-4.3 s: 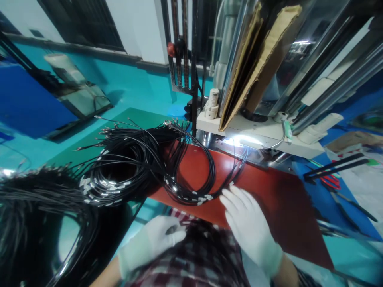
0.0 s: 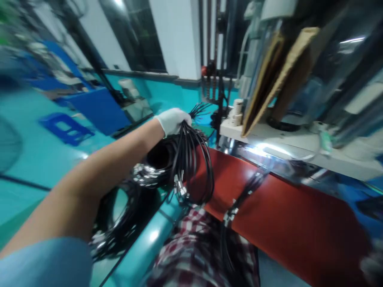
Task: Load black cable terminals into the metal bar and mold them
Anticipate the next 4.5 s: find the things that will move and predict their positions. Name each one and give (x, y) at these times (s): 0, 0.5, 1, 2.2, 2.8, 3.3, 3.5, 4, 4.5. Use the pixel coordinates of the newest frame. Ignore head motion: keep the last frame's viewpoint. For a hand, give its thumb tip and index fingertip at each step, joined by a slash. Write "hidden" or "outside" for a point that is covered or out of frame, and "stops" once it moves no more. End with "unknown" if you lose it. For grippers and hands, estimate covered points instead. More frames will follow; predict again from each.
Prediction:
dark metal bar: hidden hidden hidden (253, 173) (242, 173) (253, 176) (252, 176) stops
black cable bunch with metal terminals: hidden hidden (320, 243) (288, 237) (279, 233) (277, 242) (275, 240) (276, 228) (278, 228)

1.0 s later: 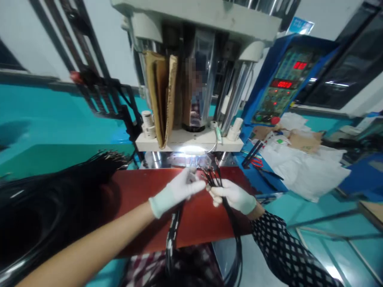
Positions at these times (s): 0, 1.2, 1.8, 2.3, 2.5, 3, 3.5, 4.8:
dark metal bar: hidden (184, 175) (169, 183) (180, 180) (179, 181) (178, 183) (178, 184) (172, 181)
black cable bunch with metal terminals: (228, 206) (214, 215) (207, 218) (208, 227) (208, 226) (204, 216) (205, 216) (207, 217)
right hand: (210, 190)/(206, 190) (188, 196)/(190, 203) (179, 203)/(180, 211) (176, 205)/(178, 213) (175, 206)/(176, 213) (180, 199)/(182, 202) (178, 200)/(184, 202) (181, 193)/(183, 203)

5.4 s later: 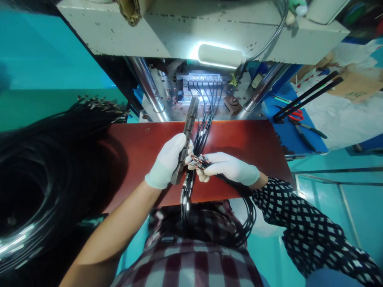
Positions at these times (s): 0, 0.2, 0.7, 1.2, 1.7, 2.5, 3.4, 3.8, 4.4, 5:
dark metal bar: (185, 141) (186, 140) (184, 140) (187, 142) (190, 144) (191, 145) (195, 148) (192, 146) stops
black cable bunch with metal terminals: (235, 186) (238, 185) (242, 186) (235, 188) (236, 192) (242, 186) (242, 192) (241, 193) (241, 191) (239, 184)
left hand: (188, 134)/(192, 148) (188, 133)/(192, 147) (187, 134)/(190, 147) (188, 135)/(193, 150) (193, 139)/(193, 152) (193, 139)/(196, 153) (196, 143)/(197, 154) (194, 142)/(191, 154) (193, 141)/(192, 153) (191, 138)/(197, 151)
right hand: (203, 174)/(198, 174) (201, 172)/(202, 172) (207, 173)/(208, 169) (191, 167)/(198, 174) (190, 170)/(195, 176) (209, 167)/(205, 166) (193, 169)/(202, 172) (195, 169)/(202, 172) (193, 158)/(198, 162) (195, 155)/(198, 158)

